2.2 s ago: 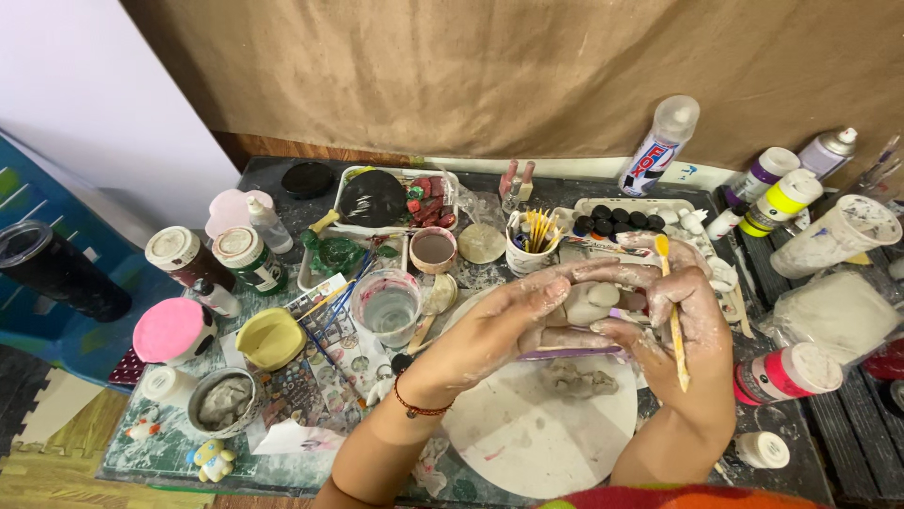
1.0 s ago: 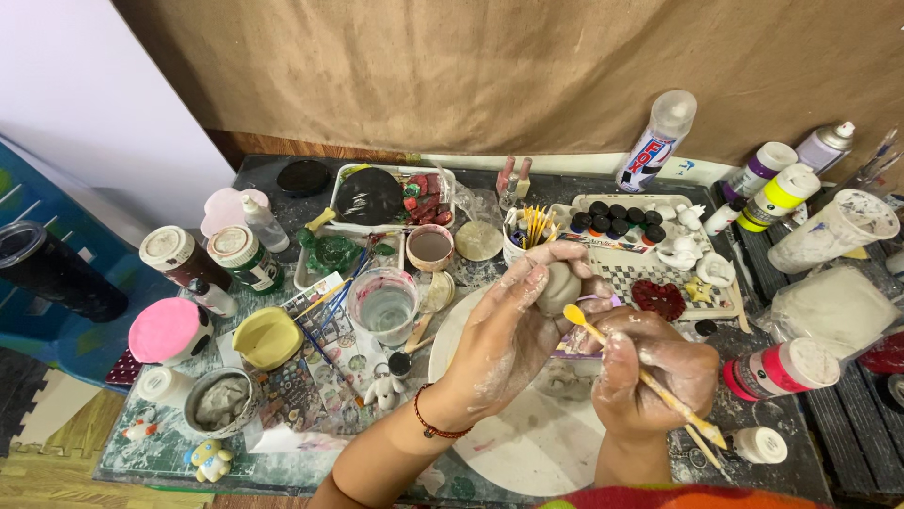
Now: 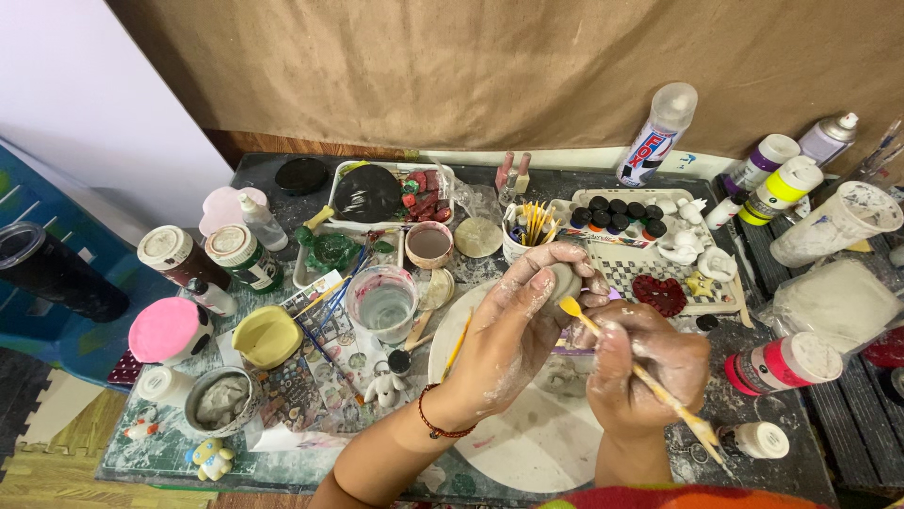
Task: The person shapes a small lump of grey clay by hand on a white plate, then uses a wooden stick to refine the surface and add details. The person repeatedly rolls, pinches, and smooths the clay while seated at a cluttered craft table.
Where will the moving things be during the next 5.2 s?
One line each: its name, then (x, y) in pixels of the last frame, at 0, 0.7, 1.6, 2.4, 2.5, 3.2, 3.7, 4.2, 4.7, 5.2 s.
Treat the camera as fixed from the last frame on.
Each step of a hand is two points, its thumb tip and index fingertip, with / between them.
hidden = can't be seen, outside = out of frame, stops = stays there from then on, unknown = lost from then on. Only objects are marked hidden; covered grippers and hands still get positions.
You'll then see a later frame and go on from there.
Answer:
small rounded grey clay figure: (562, 286) (561, 286) (564, 284) (577, 302) (577, 302) (577, 315) (577, 319) (576, 318) (576, 310) (570, 312)
yellow double-ended sculpting tool: (640, 372) (636, 372) (641, 355) (666, 329) (665, 331) (673, 335) (675, 332) (685, 334) (674, 334) (666, 329)
left hand: (543, 275)/(578, 257) (546, 276)/(579, 259) (547, 274)/(581, 264) (564, 282)/(609, 279) (566, 282)/(608, 279) (571, 292)/(606, 286) (577, 298)/(612, 288) (575, 297)/(611, 286) (573, 286)/(607, 278) (570, 282)/(606, 276)
right hand: (607, 328)/(641, 332) (605, 331)/(639, 335) (594, 324)/(627, 321) (621, 318)/(651, 318) (622, 317)/(653, 317) (638, 311)/(659, 323) (643, 308)/(658, 326) (650, 305)/(664, 327) (641, 304)/(655, 319) (628, 306)/(650, 316)

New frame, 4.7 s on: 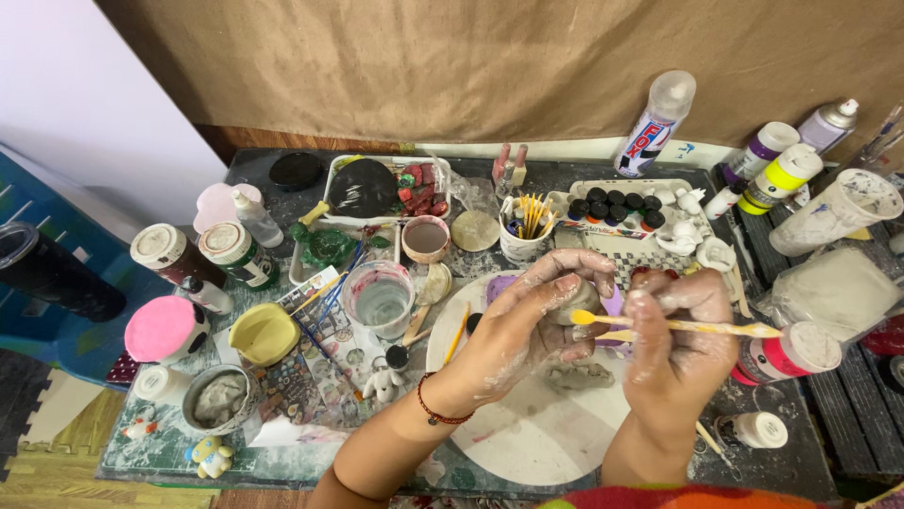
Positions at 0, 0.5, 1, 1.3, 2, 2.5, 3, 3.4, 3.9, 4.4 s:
small rounded grey clay figure: (573, 303) (568, 305) (564, 315) (562, 315) (554, 321) (545, 329) (542, 335) (532, 334) (534, 346) (559, 299)
yellow double-ended sculpting tool: (674, 325) (665, 320) (675, 314) (662, 314) (657, 326) (660, 360) (655, 362) (632, 361) (647, 363) (702, 345)
left hand: (570, 278)/(605, 270) (567, 275)/(605, 268) (570, 274)/(610, 276) (569, 275)/(610, 276) (564, 275)/(602, 288) (560, 281)/(585, 291) (566, 299)/(589, 294) (534, 285)/(587, 294) (563, 309)/(594, 307) (533, 259)/(588, 256)
right hand: (640, 295)/(655, 310) (627, 298)/(649, 307) (638, 295)/(653, 311) (626, 295)/(641, 307) (621, 306)/(637, 315) (614, 325)/(638, 332) (608, 331)/(635, 334) (592, 337)/(617, 344) (599, 336)/(623, 341) (688, 319)/(684, 306)

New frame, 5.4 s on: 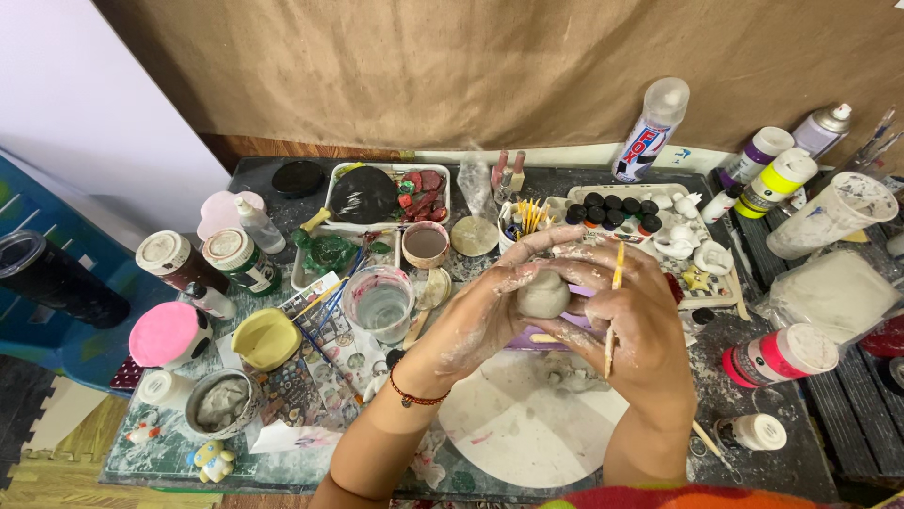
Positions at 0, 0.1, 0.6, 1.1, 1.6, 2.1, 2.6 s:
small rounded grey clay figure: (542, 294) (544, 293) (546, 292) (548, 294) (553, 323) (555, 334) (553, 333)
yellow double-ended sculpting tool: (613, 310) (614, 308) (628, 318) (647, 318) (672, 321) (666, 332) (650, 337)
left hand: (533, 264)/(576, 231) (538, 272)/(574, 233) (564, 312)/(581, 255) (557, 312)/(583, 260) (570, 360)/(566, 226) (557, 367)/(560, 236) (555, 366)/(563, 230)
right hand: (533, 324)/(589, 306) (533, 322)/(592, 305) (535, 324)/(602, 311) (534, 328)/(613, 317) (568, 347)/(641, 314) (569, 354)/(634, 334) (556, 357)/(628, 340)

